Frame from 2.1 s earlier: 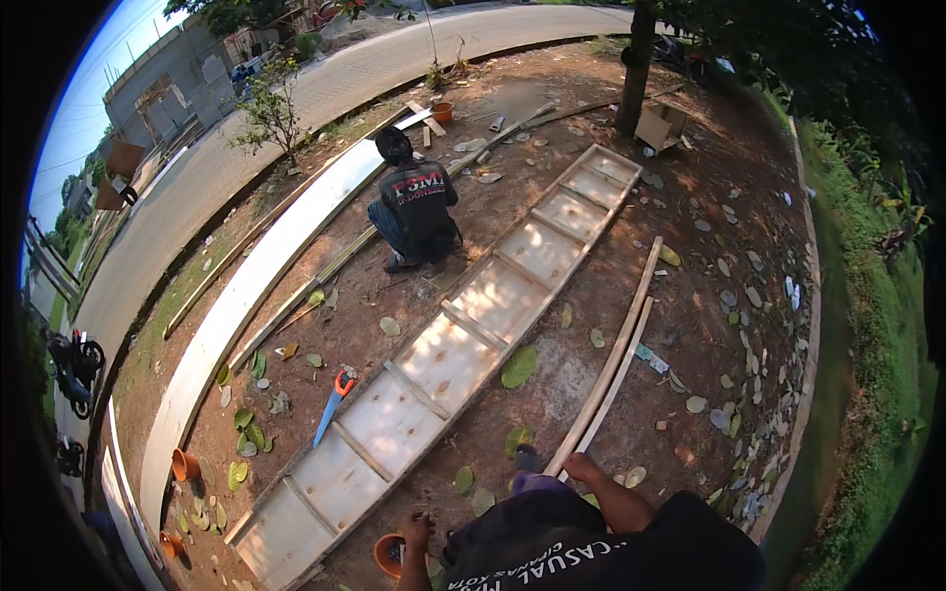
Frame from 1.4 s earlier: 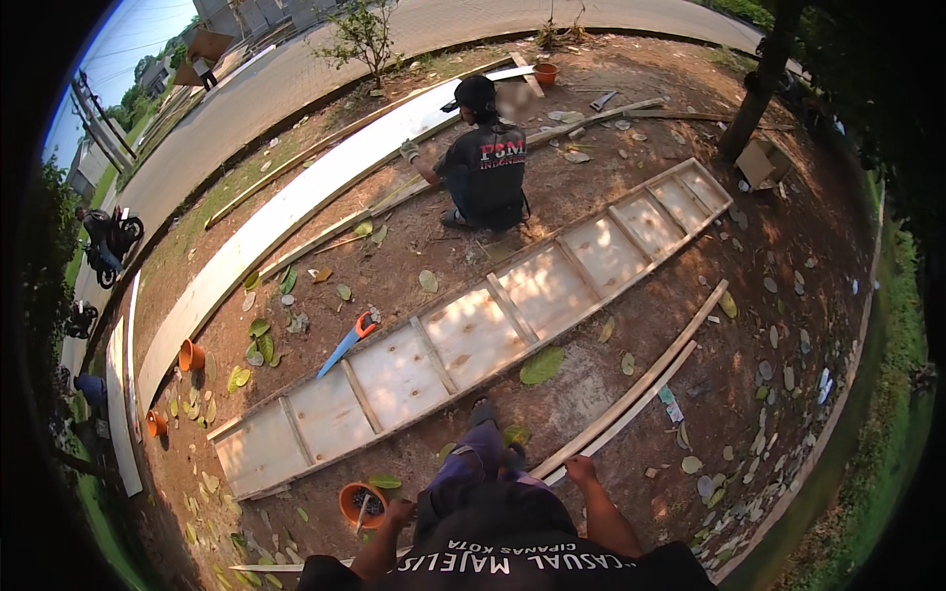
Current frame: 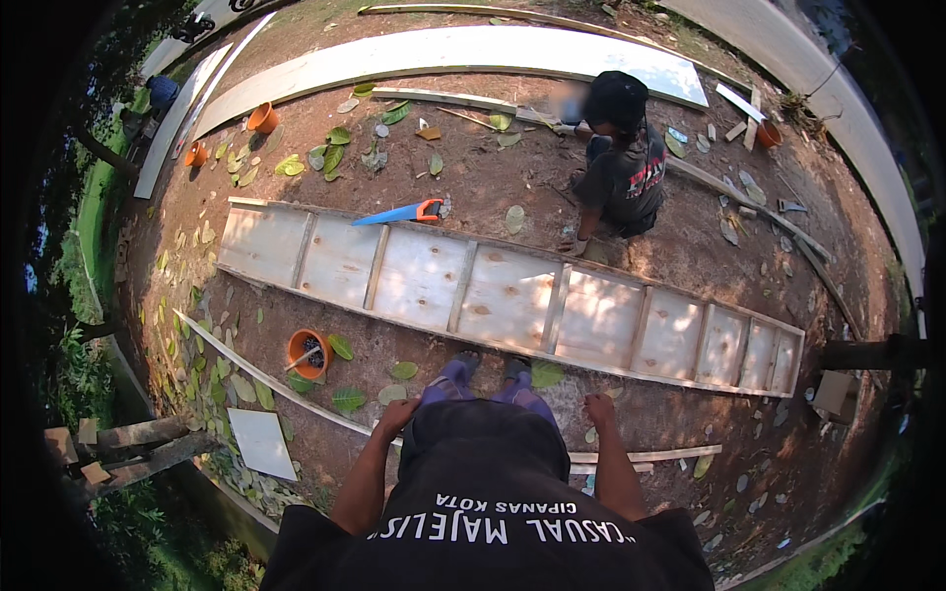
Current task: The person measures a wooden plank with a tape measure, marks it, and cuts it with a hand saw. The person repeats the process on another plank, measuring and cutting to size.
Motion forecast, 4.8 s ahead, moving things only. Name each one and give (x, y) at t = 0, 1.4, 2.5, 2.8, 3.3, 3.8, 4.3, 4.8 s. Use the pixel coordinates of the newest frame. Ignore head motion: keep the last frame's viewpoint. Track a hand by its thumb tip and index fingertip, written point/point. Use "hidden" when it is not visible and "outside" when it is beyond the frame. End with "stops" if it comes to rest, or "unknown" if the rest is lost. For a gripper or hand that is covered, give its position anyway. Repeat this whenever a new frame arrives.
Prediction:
yellow and black tape measure: hidden (519, 241) (288, 396) (250, 377) (250, 393) (260, 397) (289, 429) (296, 421)
orange bucket of nails with hammer: (309, 355) (309, 355) (309, 355) (309, 355) (309, 355) (309, 355) (332, 358) (325, 351)
left hand: (417, 398)/(413, 409) (431, 520)/(432, 532) (285, 402)/(276, 378) (247, 377)/(252, 374) (250, 397)/(248, 397) (265, 396)/(266, 400) (292, 430)/(285, 428) (298, 419)/(295, 423)
right hand: (585, 400)/(584, 404) (509, 234)/(524, 228) (283, 390)/(290, 388) (247, 367)/(257, 371) (294, 318)/(306, 315) (316, 379)/(322, 376) (326, 394)/(330, 383) (328, 387)/(332, 382)

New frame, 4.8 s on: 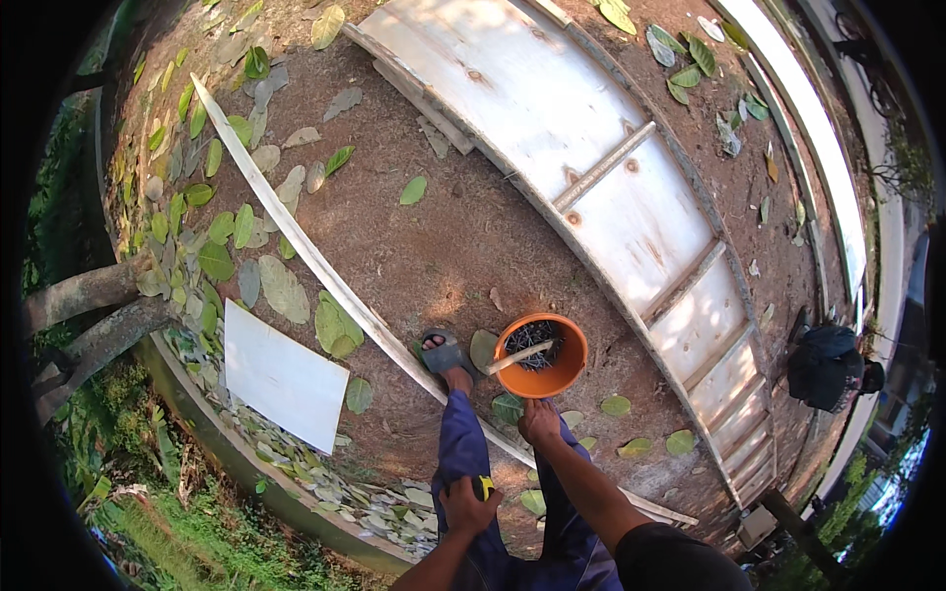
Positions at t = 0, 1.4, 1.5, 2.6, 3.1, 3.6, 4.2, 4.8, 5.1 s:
yellow and black tape measure: (483, 488) (460, 452) (452, 447) (444, 370) (368, 298) (329, 206) (345, 186) (407, 194) (420, 199)
orange bucket of nails with hammer: (540, 355) (295, 311) (304, 351) stops
left hand: (501, 492)/(472, 482) (471, 449)/(458, 452) (463, 443)/(455, 450) (459, 386)/(433, 385) (353, 330)/(338, 334) (331, 243)/(316, 247) (356, 172)/(346, 188) (420, 180)/(409, 194) (432, 182)/(421, 193)
right hand: (524, 417)/(527, 405) (292, 357)/(299, 342) (309, 380)/(317, 369) (553, 306)/(563, 296) (677, 203)/(680, 207) (652, 222)/(648, 229) (379, 304)/(418, 304) (370, 315)/(409, 320) (363, 321)/(404, 323)

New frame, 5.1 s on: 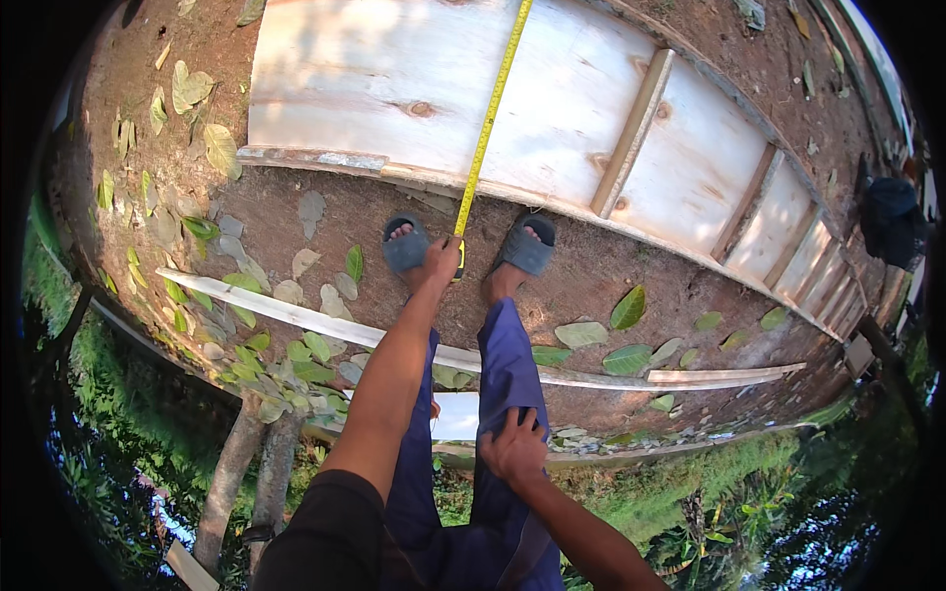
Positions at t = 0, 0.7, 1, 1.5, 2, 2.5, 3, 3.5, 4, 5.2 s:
yellow and black tape measure: (457, 257) (449, 251) (399, 249) (320, 230) (277, 219) (285, 218) (275, 214) (274, 214) (278, 207) (282, 195)
left hand: (458, 236)/(453, 245) (450, 228)/(450, 242) (396, 223)/(402, 237) (313, 213)/(321, 220) (273, 200)/(279, 214) (282, 197)/(287, 205) (271, 196)/(278, 208) (271, 195)/(278, 206) (274, 189)/(281, 199) (276, 182)/(282, 192)
right hand: (489, 437)/(517, 410) (498, 432)/(526, 405) (506, 418)/(533, 392) (474, 404)/(510, 392) (438, 418)/(482, 409) (429, 420)/(476, 408) (431, 420)/(478, 409) (429, 420)/(472, 410) (433, 421)/(473, 413) (445, 423)/(492, 407)

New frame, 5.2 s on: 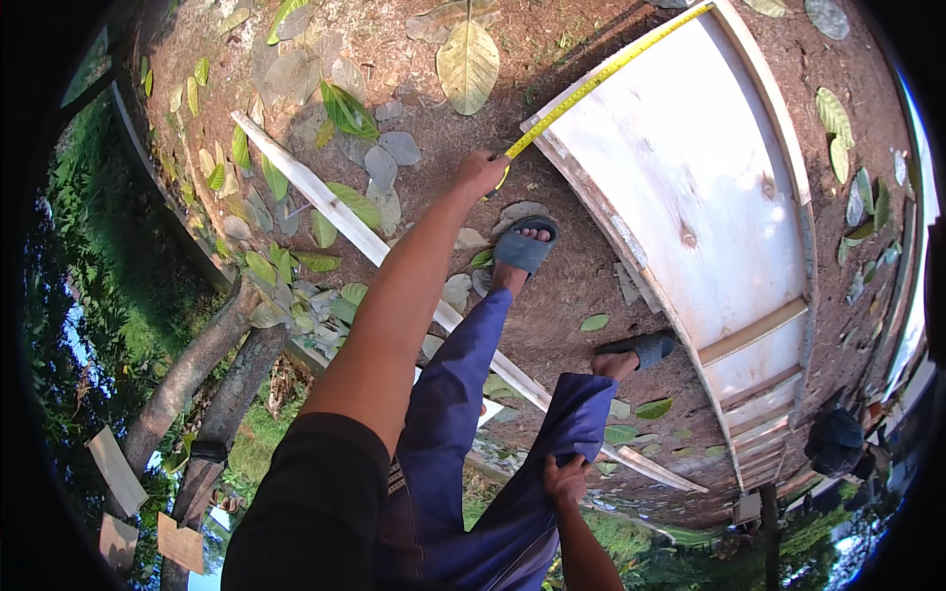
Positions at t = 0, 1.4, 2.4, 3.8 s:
yellow and black tape measure: (498, 171) (499, 173) (512, 235) (599, 454)
left hand: (509, 160)/(491, 162) (512, 157)/(496, 160) (523, 219)/(511, 227) (620, 427)/(601, 428)
right hand: (548, 459)/(582, 457) (549, 457)/(583, 455) (544, 452)/(570, 452) (612, 477)/(631, 450)

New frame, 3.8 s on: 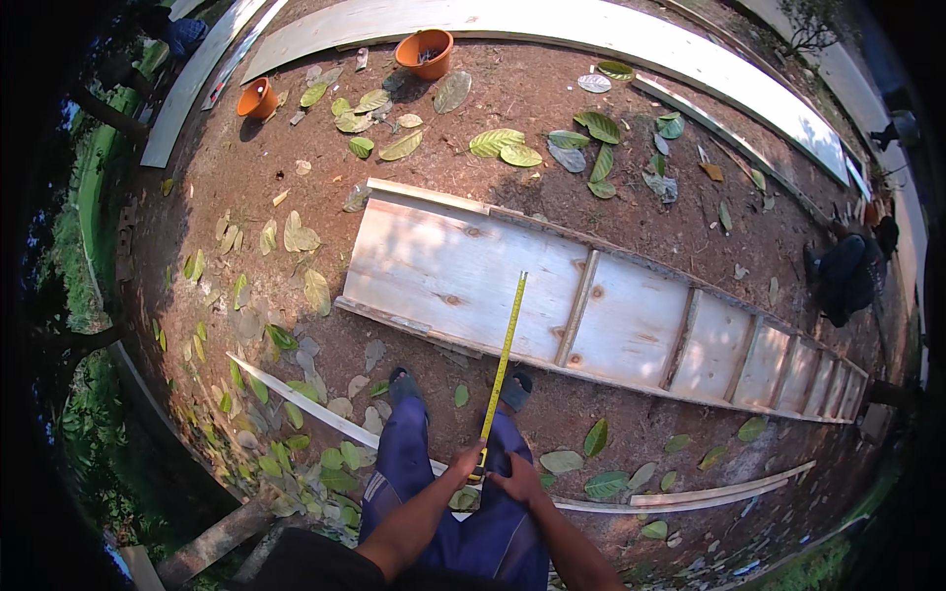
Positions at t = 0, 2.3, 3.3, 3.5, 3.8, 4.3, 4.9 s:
yellow and black tape measure: (477, 468) (669, 496) (686, 589) outside outside outside outside
right hand: (487, 475)/(504, 453) (660, 515)/(671, 484) outside outside outside outside outside

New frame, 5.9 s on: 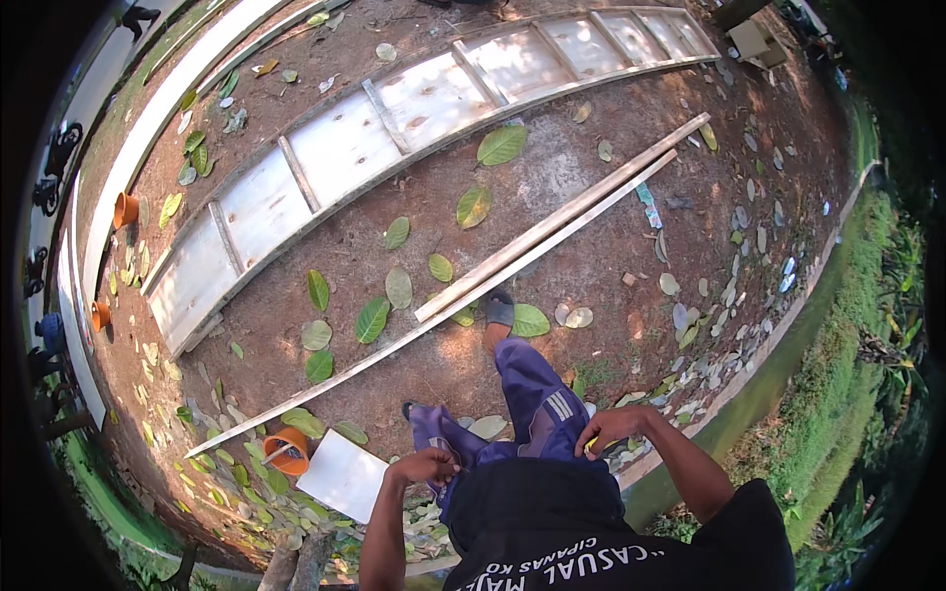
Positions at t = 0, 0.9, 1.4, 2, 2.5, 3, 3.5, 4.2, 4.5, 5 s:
yellow and black tape measure: (593, 445) hidden hidden hidden hidden (621, 441) (625, 355) (607, 296) (589, 324) hidden
shorter narrow wooden plank: (571, 208) (555, 243) (562, 232) (567, 228) (564, 224) (602, 228) (629, 214) (634, 189) (578, 190) (555, 206)
left hand: (459, 467)/(456, 474) (420, 317)/(403, 335) (420, 309)/(411, 327) (450, 303)/(428, 299) (448, 305)/(443, 290) (490, 338)/(477, 322) (545, 327)/(536, 313) (539, 278)/(532, 265) (470, 271)/(449, 255) (425, 285)/(405, 262)

